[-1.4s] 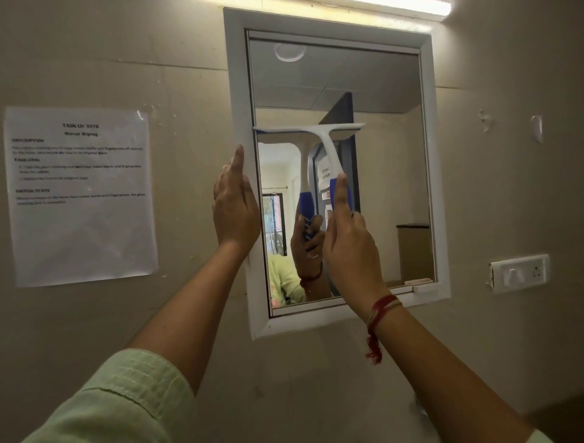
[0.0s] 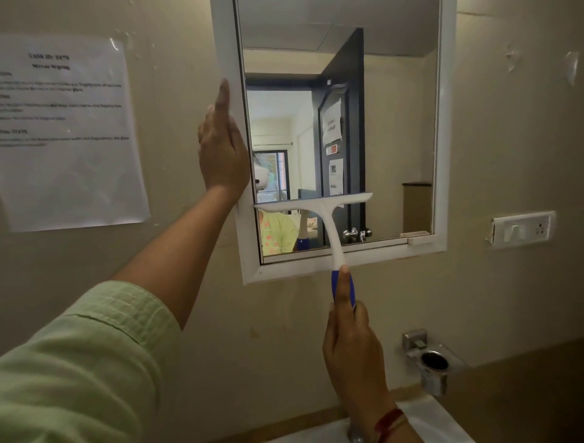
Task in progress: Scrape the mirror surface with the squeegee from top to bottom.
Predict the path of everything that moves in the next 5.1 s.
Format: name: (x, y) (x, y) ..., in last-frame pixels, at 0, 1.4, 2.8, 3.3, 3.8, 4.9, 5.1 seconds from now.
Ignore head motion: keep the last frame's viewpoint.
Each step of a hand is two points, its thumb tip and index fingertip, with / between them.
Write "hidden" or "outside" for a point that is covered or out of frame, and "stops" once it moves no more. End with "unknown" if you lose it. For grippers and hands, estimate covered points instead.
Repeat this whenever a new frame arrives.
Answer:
white squeegee with blue handle: (335, 243) (341, 293) outside outside (385, 19) (390, 215) (390, 234)
right hand: (321, 318)/(346, 268) (333, 368)/(358, 317) (381, 10)/outside (382, 22)/outside (381, 74)/(407, 19) (380, 275)/(402, 237) (382, 295)/(403, 256)

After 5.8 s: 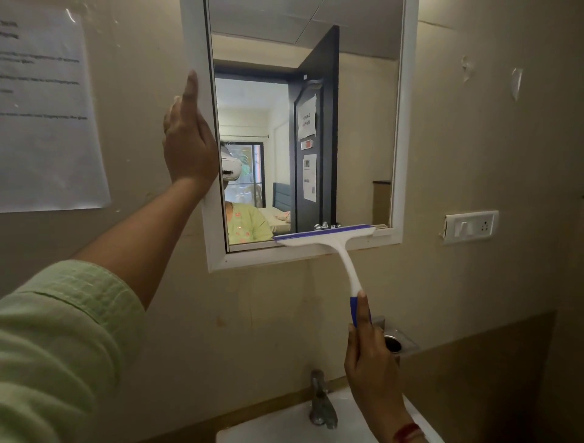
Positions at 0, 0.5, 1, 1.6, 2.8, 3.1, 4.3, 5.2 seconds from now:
white squeegee with blue handle: (352, 273) (377, 229) (389, 67) outside (385, 52) (385, 91) (379, 218) (372, 268)
right hand: (342, 334)/(363, 294) (373, 290)/(394, 251) (386, 115)/(407, 71) (381, 36)/outside (375, 103)/(401, 63) (376, 143)/(399, 107) (367, 268)/(388, 239) (359, 321)/(381, 292)

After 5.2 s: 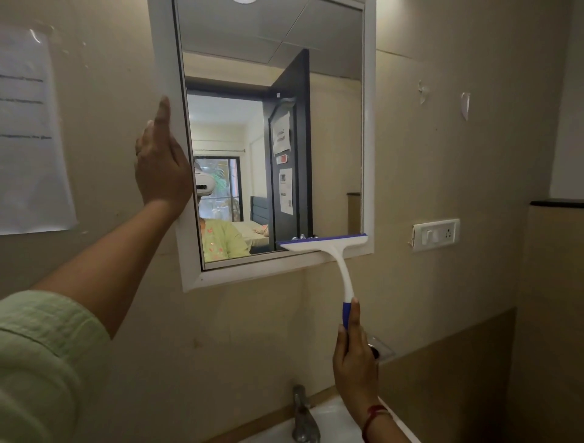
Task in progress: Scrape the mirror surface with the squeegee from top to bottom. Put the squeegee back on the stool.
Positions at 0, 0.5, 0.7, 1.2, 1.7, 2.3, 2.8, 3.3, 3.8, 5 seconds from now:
white squeegee with blue handle: (346, 279) (349, 274) (346, 261) (348, 250) (327, 307) (338, 284) (334, 311) (219, 407) outside outside
left hand: (165, 136)/(157, 98) (166, 135)/(158, 98) (166, 135)/(158, 99) (166, 137)/(158, 99) (166, 136)/(158, 100) (170, 149)/(164, 114) (159, 270)/(128, 230) outside outside outside
right hand: (336, 331)/(356, 302) (344, 326)/(361, 294) (343, 314)/(359, 281) (341, 306)/(358, 272) (320, 373)/(331, 331) (345, 350)/(351, 302) (345, 377)/(350, 330) outside outside outside

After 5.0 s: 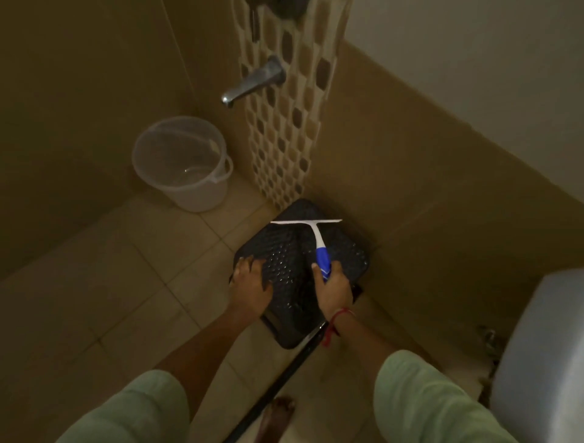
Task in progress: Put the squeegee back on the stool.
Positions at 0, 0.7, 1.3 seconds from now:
white squeegee with blue handle: (319, 242) (309, 257) (310, 263)
left hand: (268, 281)/(261, 259) (265, 289)/(260, 270) (285, 298)/(281, 276)
right hand: (314, 263)/(322, 270) (306, 279)/(311, 281) (319, 284)/(319, 278)

